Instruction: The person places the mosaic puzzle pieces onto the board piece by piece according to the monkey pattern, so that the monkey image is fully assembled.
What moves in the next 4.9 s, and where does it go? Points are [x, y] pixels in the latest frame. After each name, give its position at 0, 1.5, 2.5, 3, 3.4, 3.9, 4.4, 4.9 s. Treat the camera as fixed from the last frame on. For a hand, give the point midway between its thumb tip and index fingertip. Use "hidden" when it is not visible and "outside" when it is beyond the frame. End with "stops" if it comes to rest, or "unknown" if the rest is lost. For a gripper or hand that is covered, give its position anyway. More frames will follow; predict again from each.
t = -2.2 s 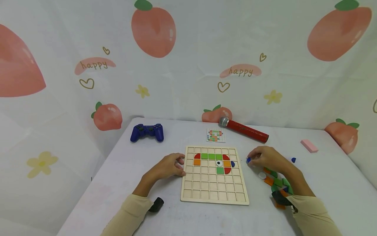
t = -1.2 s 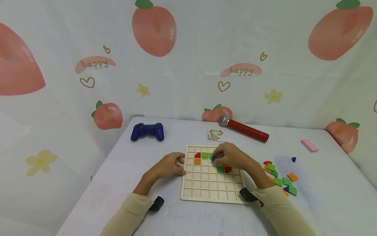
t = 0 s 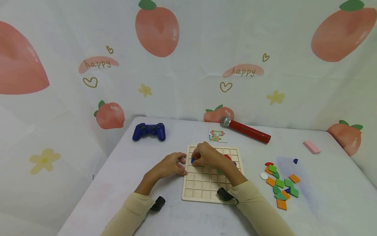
round white eye puzzle piece: [264, 176] hidden [263, 175] [260, 173] [257, 174] [257, 174] [245, 169] [223, 165]
right hand: [190, 164] [234, 165] [259, 178] [258, 177] [258, 177] [255, 178] [243, 172] [221, 167]

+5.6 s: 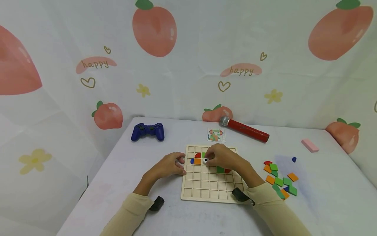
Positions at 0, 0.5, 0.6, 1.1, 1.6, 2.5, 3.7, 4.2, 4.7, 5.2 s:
red quarter-circle puzzle piece: [268, 163] [268, 163] [268, 163] [268, 163] [268, 163] [268, 163] [266, 163] [260, 164] [258, 164] [244, 164]
right hand: [203, 163] [202, 164] [202, 164] [209, 161] [235, 159] [265, 163] [264, 164] [256, 166] [255, 167] [240, 167]

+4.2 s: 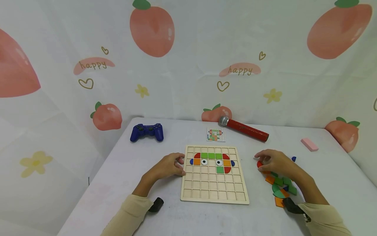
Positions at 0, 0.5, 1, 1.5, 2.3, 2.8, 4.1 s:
red quarter-circle puzzle piece: [260, 164] [258, 164] [244, 164] [223, 165] [200, 167] stops
right hand: [256, 166] [255, 167] [240, 167] [220, 167] [196, 171] [195, 171] [225, 163]

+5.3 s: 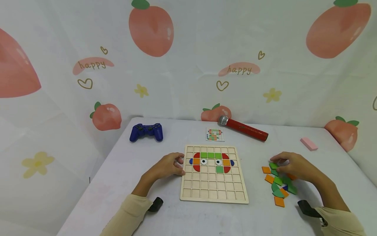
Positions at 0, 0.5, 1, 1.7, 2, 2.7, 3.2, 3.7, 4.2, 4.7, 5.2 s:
light green square puzzle piece: [273, 166] [275, 165] [263, 164] [231, 166] [218, 166] [205, 168] stops
right hand: [273, 168] [274, 167] [261, 167] [229, 167] [216, 168] [203, 171] [203, 172] [208, 169] [232, 168] [256, 167] [264, 169]

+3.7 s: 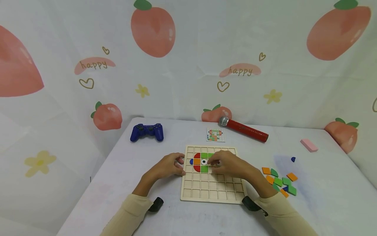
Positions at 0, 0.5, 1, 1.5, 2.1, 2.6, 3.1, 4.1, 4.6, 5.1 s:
orange square puzzle piece: hidden hidden hidden [266, 169] [267, 168] [256, 168] [235, 169] [206, 175] stops
right hand: [208, 170] [232, 169] [256, 168] [264, 170] [266, 171] [254, 172] [232, 171] [204, 178] [202, 179] [215, 177]

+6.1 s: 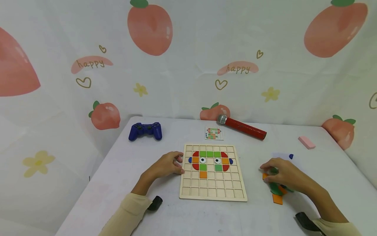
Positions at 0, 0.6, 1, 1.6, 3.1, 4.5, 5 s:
orange square puzzle piece: [266, 177] [267, 176] [266, 175] [245, 171] [212, 174] stops
right hand: [261, 177] [267, 179] [265, 178] [242, 174] [210, 178] [242, 170] [271, 169]

